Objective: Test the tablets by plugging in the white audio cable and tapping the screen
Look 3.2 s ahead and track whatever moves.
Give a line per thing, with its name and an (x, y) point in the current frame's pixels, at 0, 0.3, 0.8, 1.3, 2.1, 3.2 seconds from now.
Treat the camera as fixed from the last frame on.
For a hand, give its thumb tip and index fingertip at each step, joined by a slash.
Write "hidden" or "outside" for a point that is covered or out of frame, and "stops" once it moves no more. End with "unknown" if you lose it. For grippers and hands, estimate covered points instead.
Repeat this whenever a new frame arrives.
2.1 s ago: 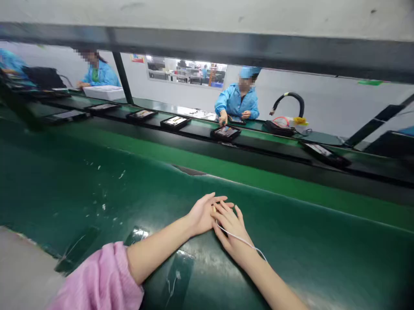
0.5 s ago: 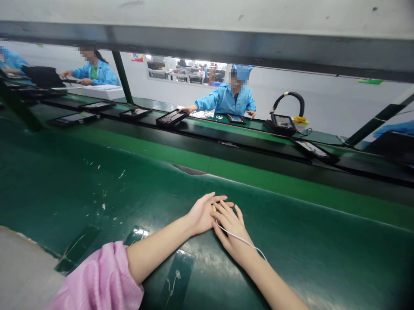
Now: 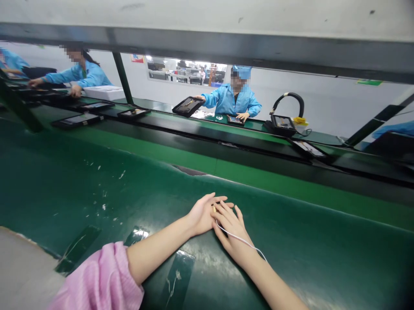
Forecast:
white audio cable: (241, 239) (241, 239) (241, 239) (241, 239) (241, 239) (232, 235)
left hand: (215, 193)/(225, 199) (216, 193)/(226, 199) (216, 193)/(226, 199) (216, 193)/(226, 199) (217, 193)/(226, 200) (175, 154)/(176, 157)
right hand: (216, 222)/(210, 214) (216, 223)/(209, 214) (216, 222)/(209, 214) (215, 222)/(209, 215) (216, 222)/(209, 214) (218, 234)/(210, 228)

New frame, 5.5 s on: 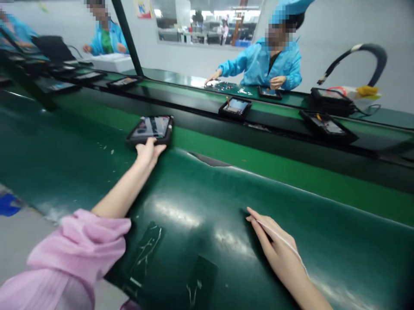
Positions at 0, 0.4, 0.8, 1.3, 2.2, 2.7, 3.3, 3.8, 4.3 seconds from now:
white audio cable: (285, 241) (340, 265) (321, 286) (301, 268) outside hidden hidden hidden (374, 297)
black tablet: hidden (193, 204) (211, 261) (209, 272) (220, 274) (235, 277) (246, 306) outside (228, 262)
black tablet tray: hidden (193, 223) (206, 294) (204, 300) outside stops
right hand: (255, 222)/(245, 210) (285, 217)/(271, 211) (259, 225)/(250, 223) (243, 215)/(241, 218) (310, 213)/(298, 194) unknown

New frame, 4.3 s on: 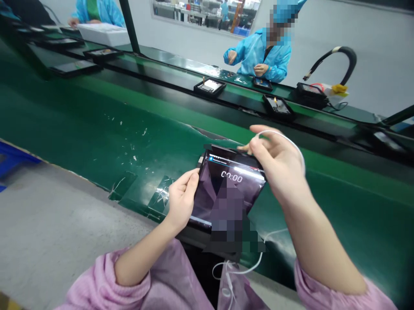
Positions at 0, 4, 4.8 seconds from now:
white audio cable: (300, 157) (260, 202) (251, 186)
left hand: (196, 173)/(202, 170) (218, 215)/(202, 171) (214, 224)/(205, 175)

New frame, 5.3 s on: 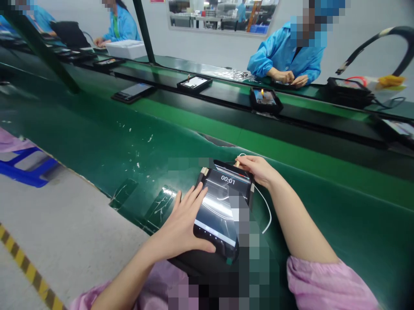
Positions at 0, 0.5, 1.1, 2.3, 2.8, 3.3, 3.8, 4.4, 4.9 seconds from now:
white audio cable: (268, 211) (260, 203) (329, 188) hidden hidden (314, 170) (332, 182) (271, 240) (253, 218)
black tablet: (222, 205) (224, 207) (228, 205) (284, 132) stops
black tablet tray: (217, 228) (215, 228) (220, 221) (285, 142) stops
black tablet: (135, 90) (135, 90) (135, 90) (135, 90) (160, 93) (162, 93) (173, 112) (206, 218) (205, 220)
black tablet tray: (135, 94) (135, 94) (135, 94) (135, 94) (161, 97) (162, 98) (172, 120) (199, 231) (200, 229)
left hand: (215, 250)/(207, 187) (218, 250)/(206, 187) (202, 257)/(184, 192) (190, 96)/(187, 96) (143, 92)/(143, 96) (152, 93)/(150, 96) (166, 120)/(166, 122) (162, 277)/(152, 289) (191, 265)/(180, 204)
right hand: (229, 157)/(237, 163) (242, 146)/(248, 153) (302, 167)/(293, 172) unknown

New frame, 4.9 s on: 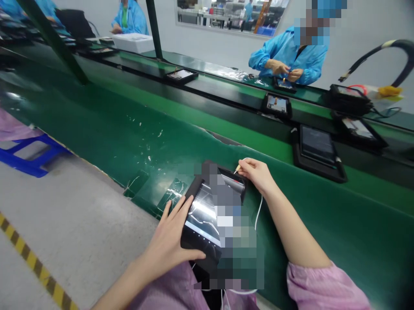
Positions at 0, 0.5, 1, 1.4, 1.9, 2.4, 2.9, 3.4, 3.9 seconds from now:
white audio cable: (259, 211) (252, 199) (252, 200) (253, 197) (250, 222) (250, 203) (256, 194) (239, 267) (236, 268)
left hand: (200, 252)/(192, 196) (197, 249)/(192, 195) (196, 248)/(191, 196) (197, 250)/(191, 197) (198, 251)/(189, 198) (202, 246)/(193, 199) (207, 226)/(200, 192) (206, 223)/(201, 191) (212, 221)/(220, 203)
right hand: (234, 159)/(239, 166) (229, 159)/(234, 164) (229, 160)/(236, 166) (229, 161)/(235, 168) (229, 164)/(235, 171) (233, 166)/(236, 172) outside/(221, 282) (200, 293)/(197, 276) (209, 303)/outside

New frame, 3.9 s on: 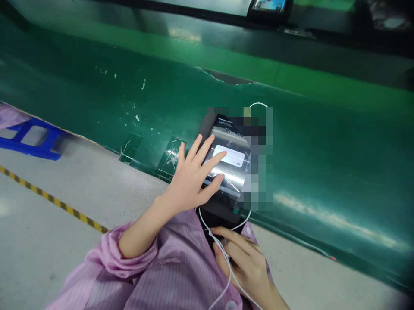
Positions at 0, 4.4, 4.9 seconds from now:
white audio cable: (249, 215) hidden (276, 177)
left hand: (219, 174)/(226, 155) (221, 182)/(209, 141) (217, 180)/(208, 141)

